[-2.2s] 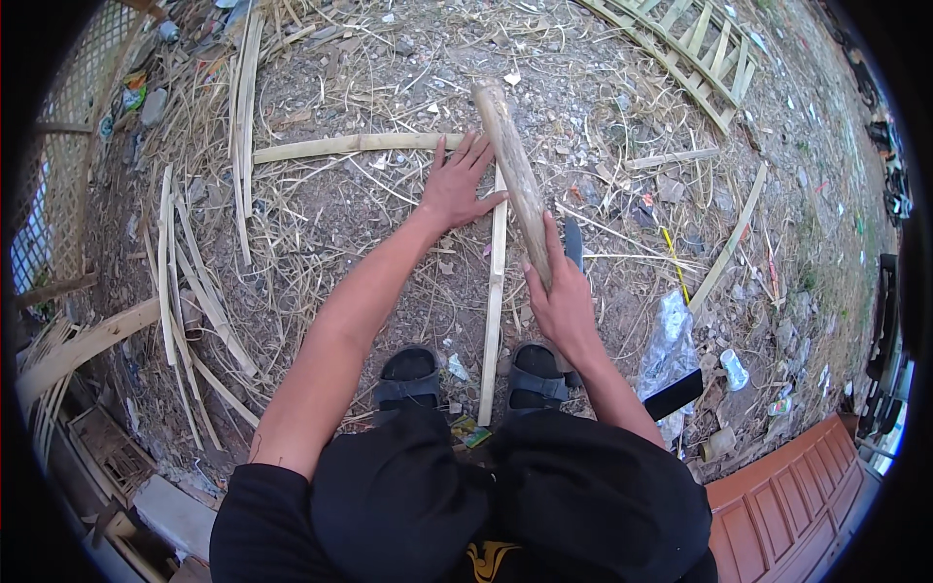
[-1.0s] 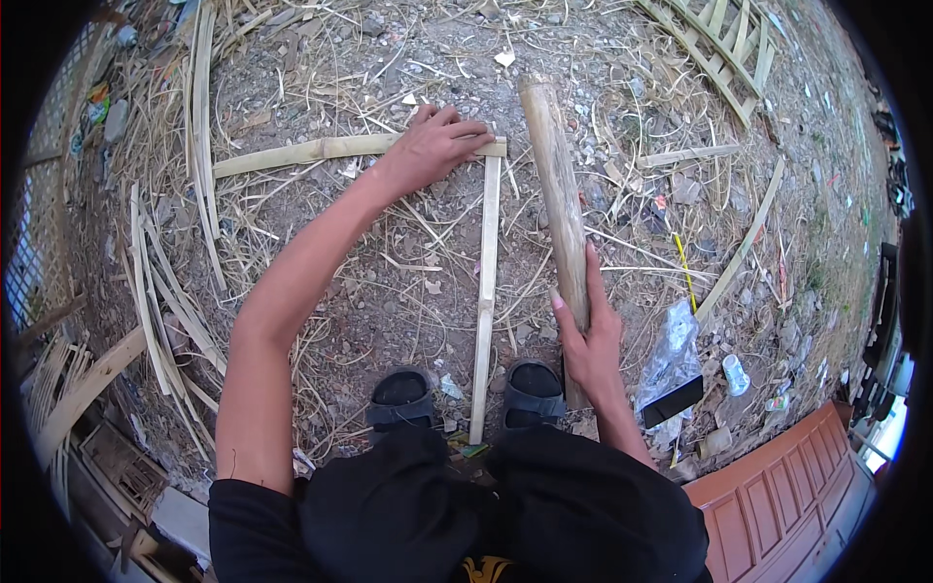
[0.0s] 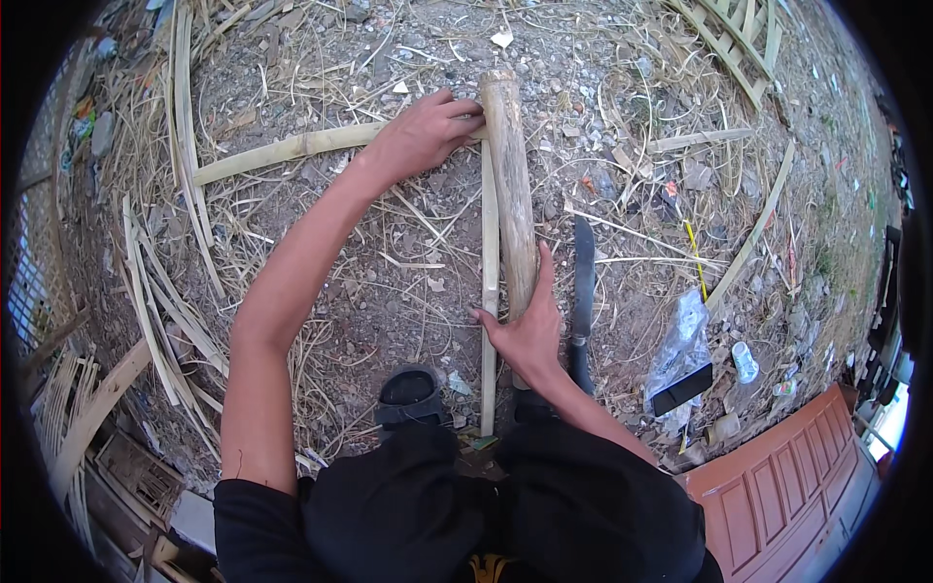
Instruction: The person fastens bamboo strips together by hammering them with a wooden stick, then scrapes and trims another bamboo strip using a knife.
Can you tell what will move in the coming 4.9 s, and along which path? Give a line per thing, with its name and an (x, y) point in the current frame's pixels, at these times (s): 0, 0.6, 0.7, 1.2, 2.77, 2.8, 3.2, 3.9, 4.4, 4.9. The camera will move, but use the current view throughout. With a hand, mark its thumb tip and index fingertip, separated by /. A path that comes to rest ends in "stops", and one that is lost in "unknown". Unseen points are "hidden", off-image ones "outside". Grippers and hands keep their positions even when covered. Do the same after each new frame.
thick wooden stick: (518, 222) (523, 224) (523, 224) (523, 229) (541, 212) (543, 212) (533, 220) (569, 180) (636, 163) (641, 163)
greenish flat bamboo strip: (490, 284) (500, 283) (500, 283) (499, 285) (501, 304) stops
left hand: (469, 143)/(482, 123) (469, 140)/(486, 121) (467, 140)/(486, 120) (487, 161)/(481, 119) (488, 165)/(474, 116) (484, 165)/(469, 116) (491, 168)/(475, 117) (487, 168)/(461, 110) unknown
right hand: (483, 309)/(552, 242) (495, 306)/(554, 242) (494, 307)/(553, 242) (496, 302)/(552, 237) (517, 287)/(567, 231) (520, 286)/(572, 230) (542, 297)/(566, 255) (556, 276)/(587, 235) (576, 270)/(612, 237) (570, 273)/(597, 248)

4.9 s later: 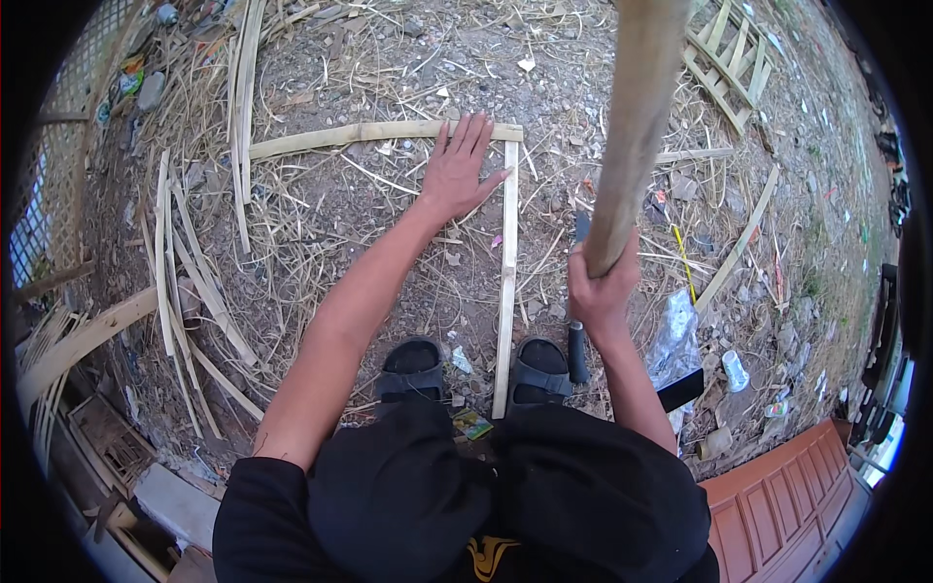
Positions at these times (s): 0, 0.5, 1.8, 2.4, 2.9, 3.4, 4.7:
thick wooden stick: (627, 160) (560, 218) (574, 210) (605, 246) (607, 269) (599, 273) (607, 206)
pale flat bamboo strip: (383, 130) (391, 128) (389, 127) (384, 129) (378, 126) (383, 122) (424, 136)
greenish flat bamboo strip: (509, 274) (509, 274) (509, 274) (509, 274) (511, 276) (517, 278) (579, 323)
left hand: (501, 172)/(482, 121) (508, 173)/(489, 122) (508, 171)/(487, 119) (496, 145)/(490, 115) (504, 138)/(485, 121) (518, 139)/(483, 115) (543, 224)/(518, 150)
right hand: (569, 250)/(592, 231) (571, 267)/(593, 252) (570, 272)/(584, 251) (578, 297)/(585, 292) (579, 320)/(586, 316) (574, 321)/(583, 314) (546, 116)/(516, 128)

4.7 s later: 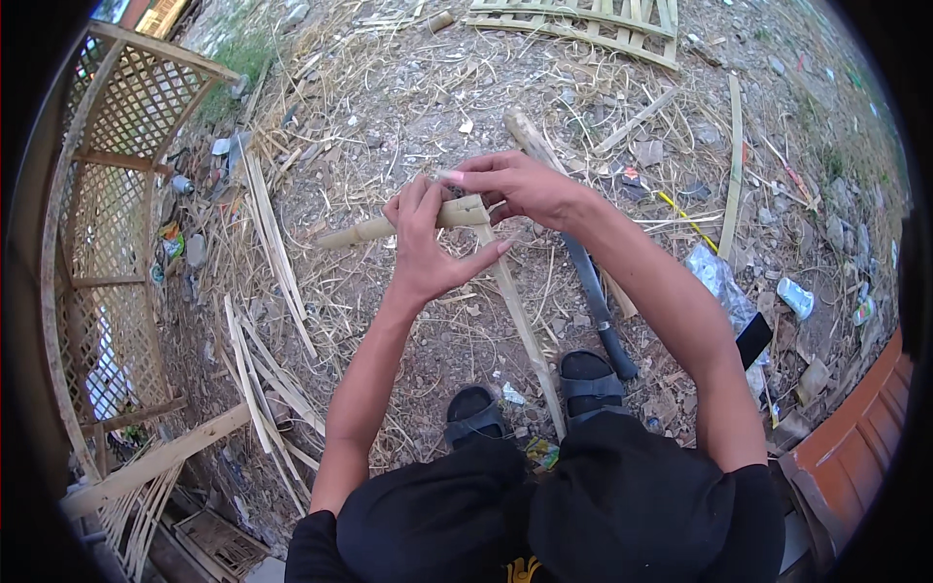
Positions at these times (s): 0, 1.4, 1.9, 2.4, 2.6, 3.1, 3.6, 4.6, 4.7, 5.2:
thick wooden stick: (571, 204) (571, 204) (571, 204) (571, 204) (571, 204) (579, 204) (585, 216) (604, 232) (605, 231) (616, 233)
pale flat bamboo strip: (382, 226) (330, 233) (305, 188) (399, 151) (402, 153) (450, 157) (462, 157) (447, 141) (442, 133) (416, 110)
greenish flat bamboo strip: (518, 313) (440, 328) (363, 365) (408, 346) (393, 351) (435, 334) (447, 336) (424, 327) (424, 329) (378, 333)
left hand: (504, 250)/(457, 203) (338, 238)/(362, 246) (220, 262)/(279, 219) (350, 218)/(343, 192) (341, 222)/(338, 199) (371, 223)/(373, 212) (384, 232)/(384, 233) (365, 207)/(369, 208) (359, 207)/(365, 210) (310, 198)/(318, 201)
right hand: (453, 169)/(451, 187) (438, 315)/(414, 327) (366, 348)/(351, 335) (408, 293)/(411, 291) (505, 273)/(510, 264) (602, 270)/(627, 246) (608, 278)/(627, 269) (610, 298)/(612, 303) (611, 297)/(613, 301) (616, 295)/(620, 299)

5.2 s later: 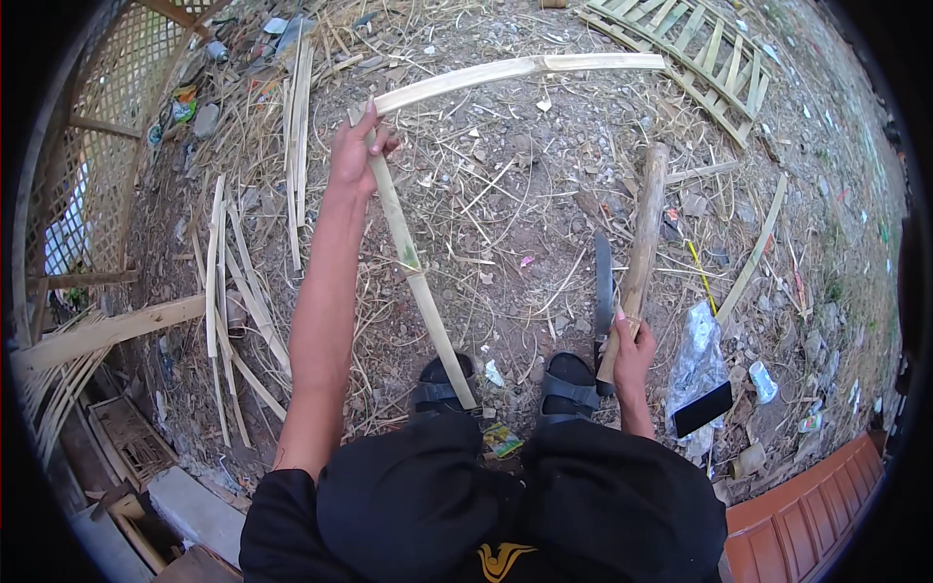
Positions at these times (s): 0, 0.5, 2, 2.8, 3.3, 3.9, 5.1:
thick wooden stick: (641, 259) (684, 271) (585, 239) (568, 255) (568, 249) (571, 247) (584, 234)
pale flat bamboo strip: (513, 67) (481, 89) (446, 304) (449, 315) (450, 312) (498, 223) (498, 221)
greenish flat bamboo strip: (411, 267) (231, 206) (420, 152) stops
left hand: (367, 104)/(373, 110) (282, 3)/(301, 0) (513, 228)/(484, 179) stops
right hand: (618, 314)/(616, 319) (657, 310)/(652, 310) (588, 320)/(613, 294) (609, 323)/(627, 296) (605, 322)/(624, 304) (600, 319)/(619, 304) (608, 317)/(625, 304)

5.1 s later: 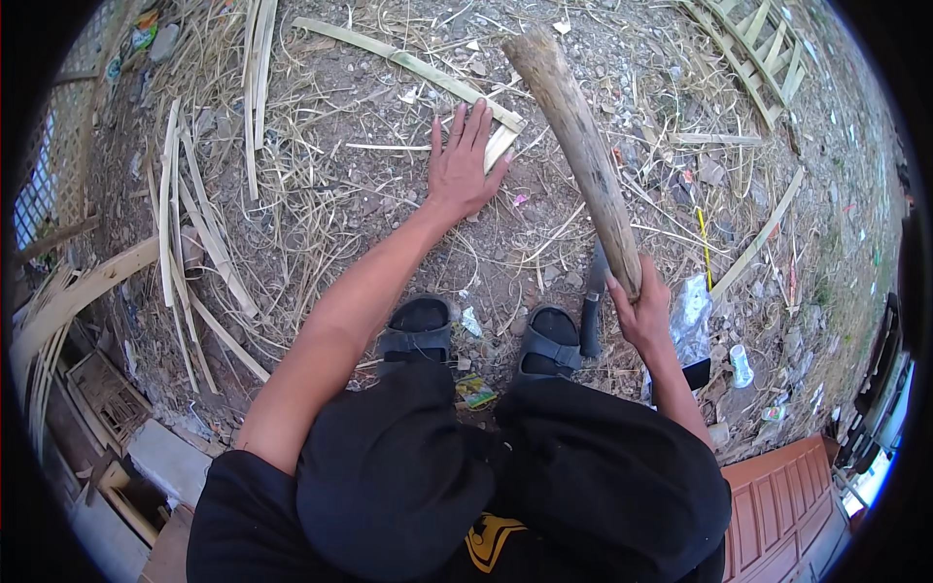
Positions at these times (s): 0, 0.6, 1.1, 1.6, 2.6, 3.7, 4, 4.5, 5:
thick wooden stick: (598, 182) (579, 220) (596, 201) (601, 211) (572, 233) (574, 214) (575, 216) (595, 193) (623, 196)
pale flat bamboo strip: (496, 149) (498, 147) (499, 146) hidden hidden (420, 269) (498, 140) (494, 143) (488, 143)
right hand: (608, 277)/(627, 264) (590, 296)/(606, 290) (589, 291)/(604, 287) (587, 315)/(600, 312) (579, 307)/(593, 305) (582, 290)/(600, 288) (583, 291)/(602, 289) (592, 273)/(605, 277) (621, 277)/(618, 275)

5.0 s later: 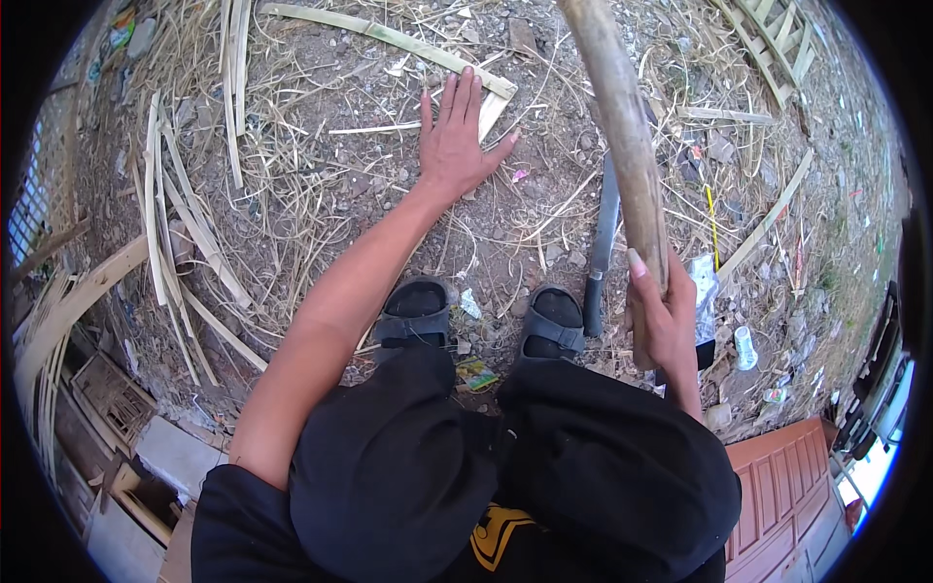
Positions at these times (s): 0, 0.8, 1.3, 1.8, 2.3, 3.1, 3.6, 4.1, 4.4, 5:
thick wooden stick: (637, 175) (667, 174) (587, 213) (610, 191) (611, 221) (678, 194) (582, 134) (588, 145) (578, 169) (646, 117)
pale flat bamboo strip: (490, 114) (447, 196) (422, 248) (424, 237) (427, 226) (416, 201) (407, 212) (403, 222) (403, 217) (397, 223)
greenish flat bamboo strip: (392, 36) (398, 32) (401, 29) (402, 32) (403, 35) (388, 5) outside (388, 5) outside outside
right hand: (634, 263)/(630, 258) (650, 248)/(639, 263) (599, 276)/(594, 278) (596, 278)/(590, 286) (600, 289)/(591, 300) (623, 284)/(626, 277) (579, 275)/(599, 257) (584, 275)/(604, 265) (582, 277)/(600, 263) (593, 286)/(615, 264)

